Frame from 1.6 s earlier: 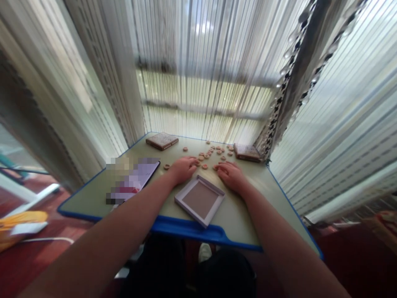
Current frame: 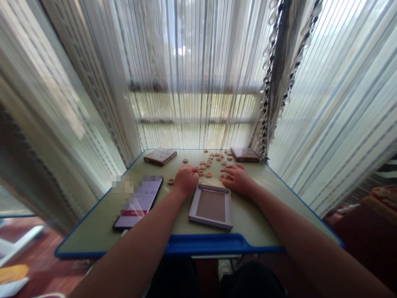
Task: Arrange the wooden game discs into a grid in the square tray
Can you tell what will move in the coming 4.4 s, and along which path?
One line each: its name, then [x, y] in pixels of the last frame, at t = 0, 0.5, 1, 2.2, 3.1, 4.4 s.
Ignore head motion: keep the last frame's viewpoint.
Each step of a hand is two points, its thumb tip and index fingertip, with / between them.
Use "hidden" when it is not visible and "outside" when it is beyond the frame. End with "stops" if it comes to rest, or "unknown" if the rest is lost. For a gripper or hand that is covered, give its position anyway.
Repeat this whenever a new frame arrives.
square shallow tray: [212, 205] [212, 205] [212, 205] [212, 205] [212, 205] [226, 204]
wooden disc with red character: hidden hidden hidden hidden [217, 185] [208, 192]
left hand: [196, 174]/[200, 177] [203, 182]/[204, 183] [193, 173]/[198, 174] [196, 172]/[197, 172] [209, 180]/[209, 181] [199, 169]/[204, 163]
right hand: [223, 181]/[221, 174] [223, 176]/[224, 174] [223, 177]/[226, 175] [227, 172]/[229, 170] [220, 189]/[219, 185] [214, 192]/[209, 187]

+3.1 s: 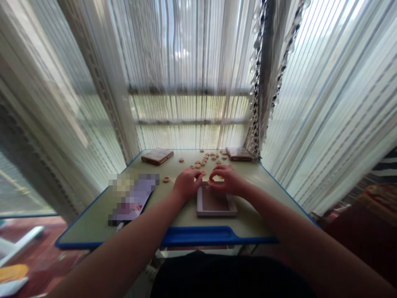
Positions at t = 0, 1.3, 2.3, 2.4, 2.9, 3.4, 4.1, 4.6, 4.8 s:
square shallow tray: [216, 200] [217, 201] [217, 200] [216, 197] [217, 192] stops
wooden disc with red character: [210, 182] [201, 187] [202, 184] [202, 182] stops
round wooden disc: hidden hidden hidden hidden hidden [201, 163] [207, 163] [217, 163] [217, 165]
left hand: [203, 178]/[203, 179] [194, 167]/[199, 162] [199, 168]/[198, 166] [199, 168]/[199, 162] [202, 171]/[204, 170] [197, 165]/[204, 162] [205, 164]/[207, 158] [206, 169]/[204, 174] [200, 168]/[201, 170]
right hand: [212, 186]/[212, 182] [206, 189]/[202, 184] [209, 183]/[208, 183] [209, 180]/[208, 181] [208, 177]/[210, 180] [208, 174]/[211, 174] [209, 167]/[211, 165] [218, 166]/[220, 165] [219, 167]/[220, 167]

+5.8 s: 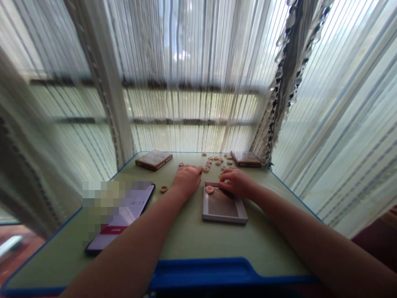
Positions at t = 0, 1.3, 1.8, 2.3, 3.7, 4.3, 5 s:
wooden disc with red character: hidden [214, 178] [216, 175] [217, 176] [217, 192] stops
left hand: [201, 174]/[201, 173] [213, 183]/[215, 175] [216, 183]/[218, 174] [216, 183]/[216, 177] [209, 184]/[204, 185] [208, 183]/[203, 182] [211, 183]/[205, 182]
right hand: [219, 183]/[221, 186] [218, 181]/[216, 182] [219, 176]/[217, 179] [218, 177]/[217, 176] [219, 195]/[216, 191] stops

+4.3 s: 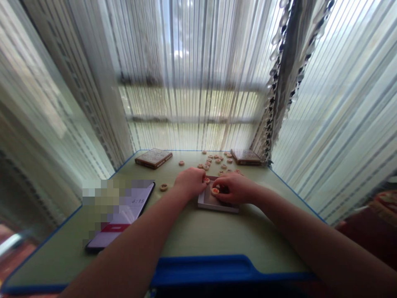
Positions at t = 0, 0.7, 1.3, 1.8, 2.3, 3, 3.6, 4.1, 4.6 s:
wooden disc with red character: [215, 191] [216, 191] [215, 188] [213, 188] [211, 189] [209, 189] stops
left hand: [208, 181]/[203, 180] [211, 181]/[205, 181] [210, 181]/[205, 181] [210, 181]/[203, 182] [202, 176]/[200, 178] [203, 177]/[200, 178] [203, 177]/[200, 178] [193, 165]/[185, 165] [200, 174]/[190, 170]
right hand: [218, 195]/[214, 191] [217, 194]/[216, 190] [215, 191]/[218, 188] [214, 191]/[217, 186] [215, 190]/[214, 189] [215, 191]/[212, 189] [216, 195]/[207, 188] [234, 160]/[234, 160] [224, 171]/[220, 170]

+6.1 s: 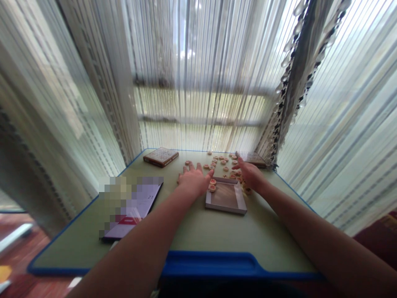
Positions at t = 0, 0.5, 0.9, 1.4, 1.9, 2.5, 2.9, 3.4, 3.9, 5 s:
left hand: [213, 170]/[199, 164] [211, 175]/[197, 171] [205, 180]/[195, 171] [200, 187]/[194, 173] [196, 189]/[191, 172] [191, 194]/[192, 173] [195, 191]/[192, 173] [198, 187]/[193, 166] [193, 175]/[197, 165] [188, 170]/[190, 172]
right hand: [239, 159]/[231, 170] [236, 165]/[237, 173] [240, 161]/[239, 172] [240, 181]/[241, 183] [239, 181]/[240, 180] [239, 182]/[244, 184] [240, 179]/[240, 182] [236, 172]/[238, 174] [229, 174]/[229, 173] [229, 182]/[221, 182]

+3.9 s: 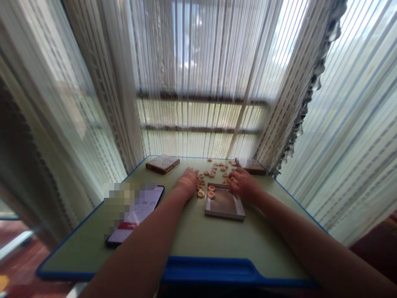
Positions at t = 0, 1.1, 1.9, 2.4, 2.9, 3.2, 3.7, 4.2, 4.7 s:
wooden disc with red character: hidden hidden [207, 176] [221, 179] [222, 182] [215, 189] [215, 188] [216, 188] hidden
left hand: [193, 181]/[197, 171] [189, 176]/[190, 179] [209, 180]/[211, 165] [221, 184]/[220, 171] [211, 179]/[215, 170] [209, 184]/[209, 184] [210, 181]/[211, 182] [211, 183]/[211, 184] [210, 184]/[212, 185]
right hand: [228, 180]/[228, 179] [228, 189]/[220, 189] [228, 184]/[225, 183] [222, 185]/[221, 177] [222, 186]/[221, 182] [217, 191]/[217, 188] [215, 189]/[216, 188] [220, 187]/[218, 188] [220, 191]/[218, 194]

